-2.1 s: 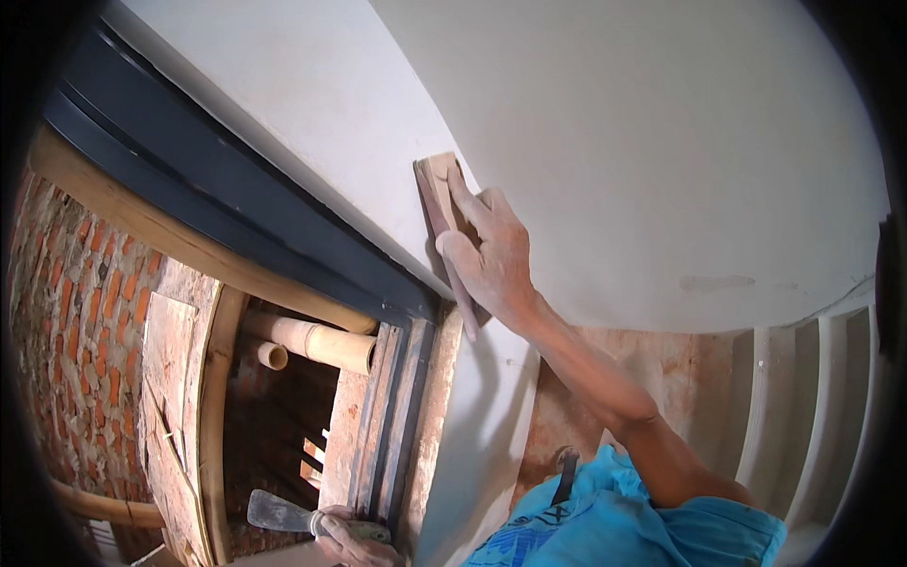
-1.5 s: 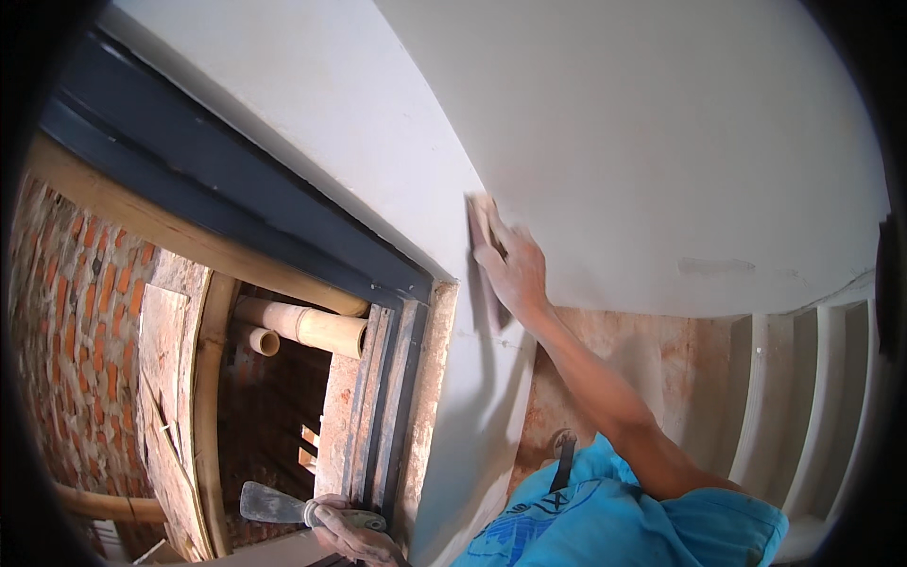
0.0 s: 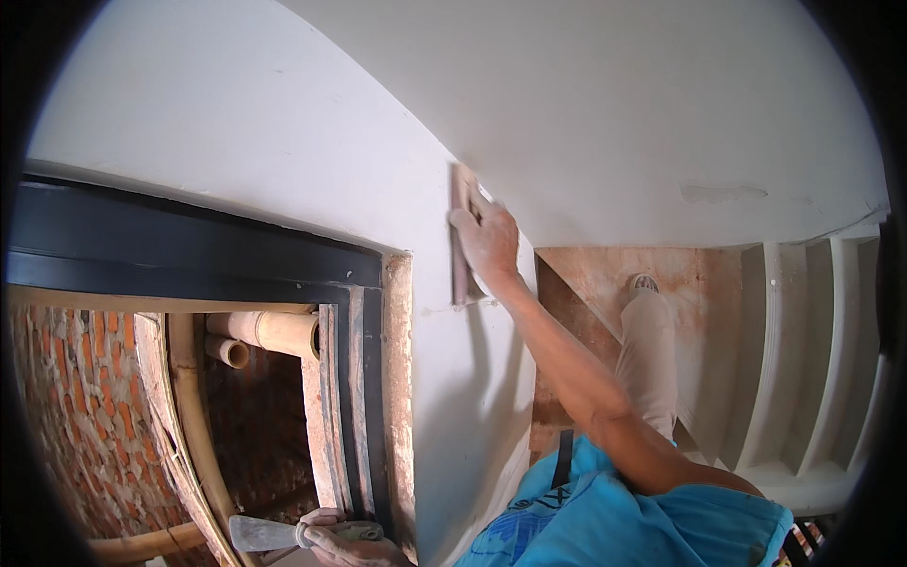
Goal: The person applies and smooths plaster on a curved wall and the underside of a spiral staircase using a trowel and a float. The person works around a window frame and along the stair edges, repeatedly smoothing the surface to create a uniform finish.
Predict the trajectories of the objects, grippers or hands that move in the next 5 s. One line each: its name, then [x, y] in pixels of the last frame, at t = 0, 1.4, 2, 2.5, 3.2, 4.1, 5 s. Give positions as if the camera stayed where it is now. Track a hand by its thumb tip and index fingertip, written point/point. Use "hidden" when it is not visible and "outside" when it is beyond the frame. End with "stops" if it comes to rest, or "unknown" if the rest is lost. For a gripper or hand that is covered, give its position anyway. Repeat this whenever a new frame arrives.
wooden sanding float: [466, 231] [495, 238] [456, 273] [478, 292] [442, 286] [443, 292] [467, 224]
metal putty knife: [295, 534] [284, 546] [288, 541] [291, 542] [290, 542] [288, 547] [274, 544]
left hand: [307, 528]/[321, 513] [328, 538]/[299, 530] [318, 540]/[295, 518] [303, 538]/[333, 531] [299, 539]/[330, 532] [304, 550]/[323, 535] [293, 555]/[316, 540]
right hand: [461, 215]/[470, 199] [487, 219]/[491, 211] [456, 276]/[467, 230] [470, 292]/[479, 256] [444, 293]/[453, 256] [449, 292]/[458, 254] [478, 253]/[471, 210]

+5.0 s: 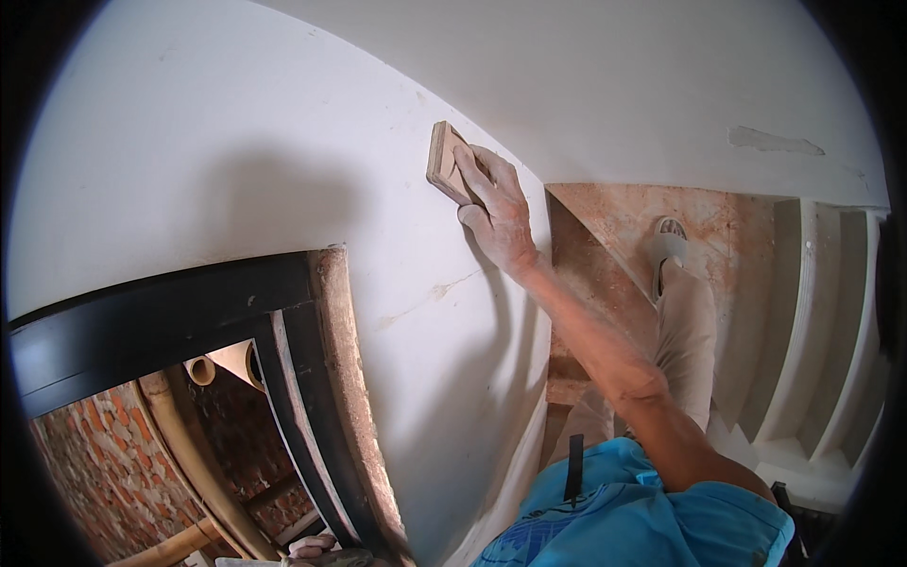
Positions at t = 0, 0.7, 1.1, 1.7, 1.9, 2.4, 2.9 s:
wooden sanding float: [453, 170] [501, 208] [496, 205] [506, 213] [491, 232] [514, 232] [531, 232]
left hand: outside/[312, 553] [303, 557]/[277, 564] outside/[279, 562] outside/[273, 563] outside outside/[265, 566] [303, 551]/[267, 550]
right hand: [471, 206]/[456, 152] [504, 203]/[509, 170] [496, 186]/[505, 180] [503, 201]/[512, 189] [492, 225]/[503, 190] [517, 218]/[523, 203] [527, 218]/[533, 205]

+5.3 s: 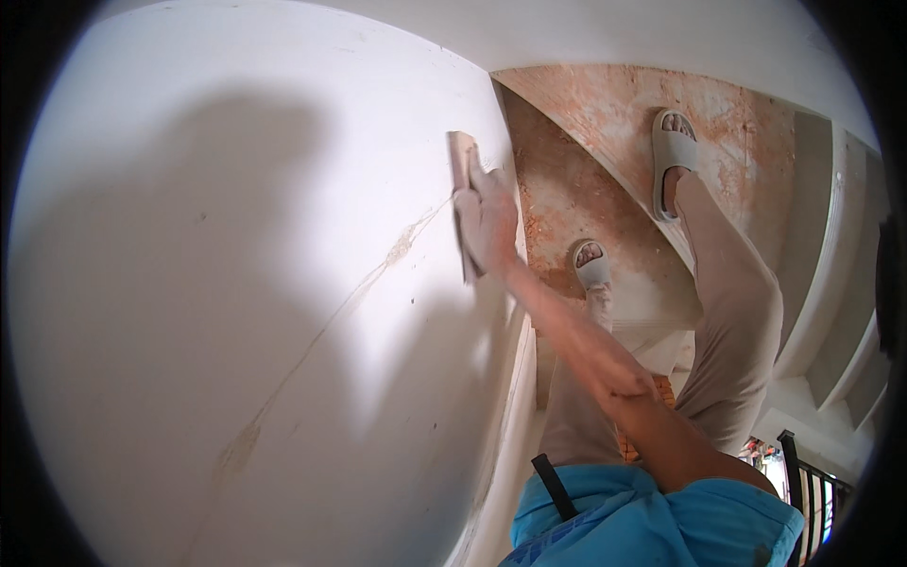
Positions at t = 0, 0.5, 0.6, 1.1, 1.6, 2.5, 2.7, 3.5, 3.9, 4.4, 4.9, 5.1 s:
wooden sanding float: [466, 203] [494, 235] [489, 235] [494, 248] [499, 236] [501, 220] [502, 191] [482, 159] [439, 116] [437, 118] [456, 113] [456, 113]
left hand: outside outside outside outside outside [328, 561]/outside [329, 560]/outside outside outside outside stops
right hand: [465, 195]/[476, 149] [491, 222]/[501, 204] [486, 216]/[498, 199] [494, 226]/[502, 210] [501, 218]/[502, 216] [501, 199]/[503, 202] [499, 178]/[502, 171] [482, 142]/[485, 133] [432, 97]/[443, 86] [433, 100]/[442, 89] [448, 95]/[465, 79] [444, 95]/[467, 77]

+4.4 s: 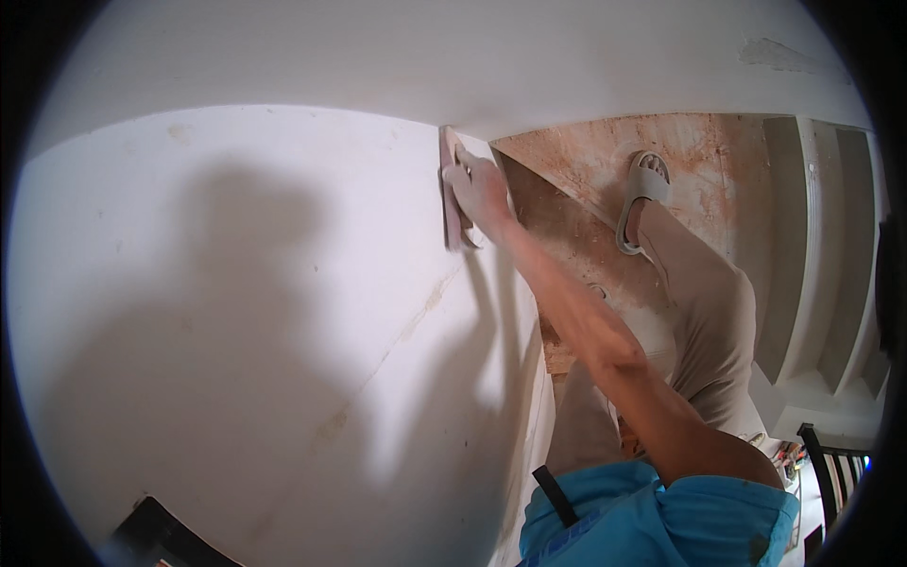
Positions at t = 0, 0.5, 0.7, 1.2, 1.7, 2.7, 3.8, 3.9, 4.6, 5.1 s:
wooden sanding float: [453, 187] [468, 180] [468, 181] [478, 184] [487, 177] [427, 202] [510, 188] [512, 186] [511, 172] [491, 171]
left hand: outside outside outside outside outside outside outside outside [335, 560]/outside [341, 553]/[312, 566]
right hand: [450, 172]/[456, 161] [460, 166]/[473, 149] [457, 166]/[475, 147] [472, 169]/[476, 152] [477, 162]/[484, 159] [418, 201]/[431, 159] [503, 177]/[503, 178] [504, 176]/[504, 178] [501, 155]/[506, 160] [483, 160]/[483, 163]

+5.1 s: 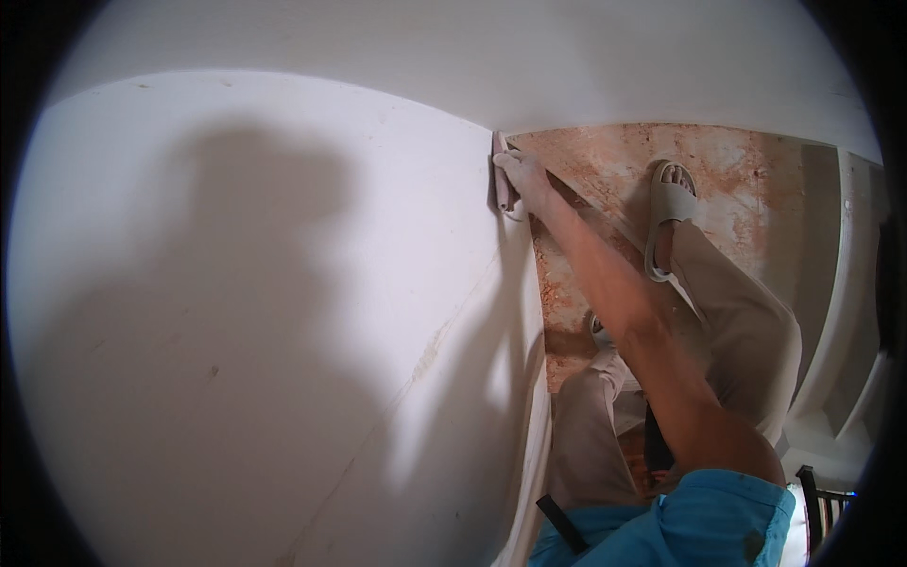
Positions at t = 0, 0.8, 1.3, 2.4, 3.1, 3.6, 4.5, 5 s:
wooden sanding float: [503, 173] [467, 196] [467, 210] [493, 197] [519, 184] [519, 174] [497, 182] [498, 178]
right hand: [495, 160]/[494, 163] [470, 185]/[478, 157] [468, 199]/[477, 170] [490, 186]/[495, 164] [508, 174]/[511, 161] [514, 154]/[512, 160] [492, 174]/[497, 154] [492, 170]/[495, 160]

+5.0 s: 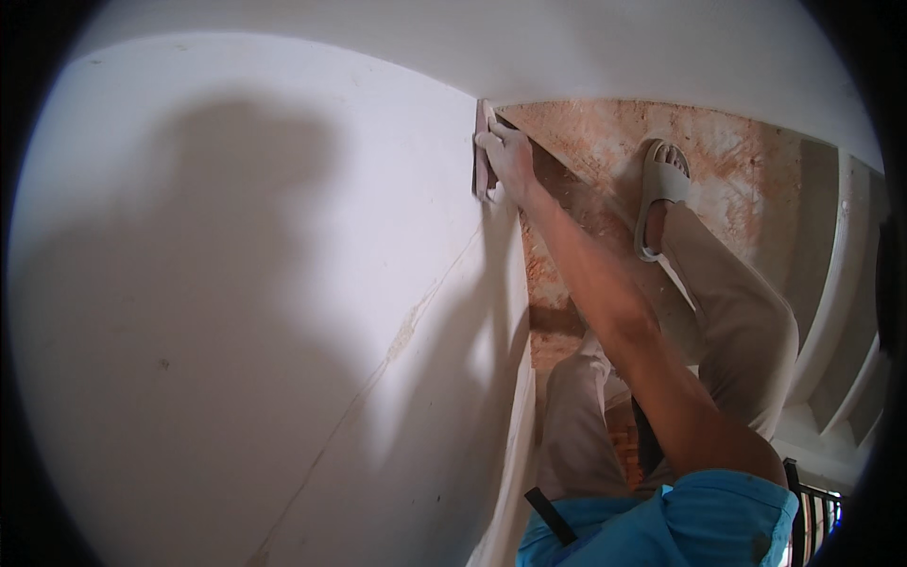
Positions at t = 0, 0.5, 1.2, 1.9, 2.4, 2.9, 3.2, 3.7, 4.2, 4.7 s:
wooden sanding float: [485, 149] [462, 203] [488, 186] [427, 280] [406, 308] [409, 333] [126, 474] [137, 488] [92, 342] [38, 388]
right hand: [479, 141]/[482, 131] [466, 201]/[473, 159] [480, 179]/[486, 159] [434, 296]/[432, 242] [398, 322]/[396, 249] [398, 337]/[394, 257] [190, 493]/[66, 435] [182, 501]/[52, 432] [133, 403]/[49, 243] unknown

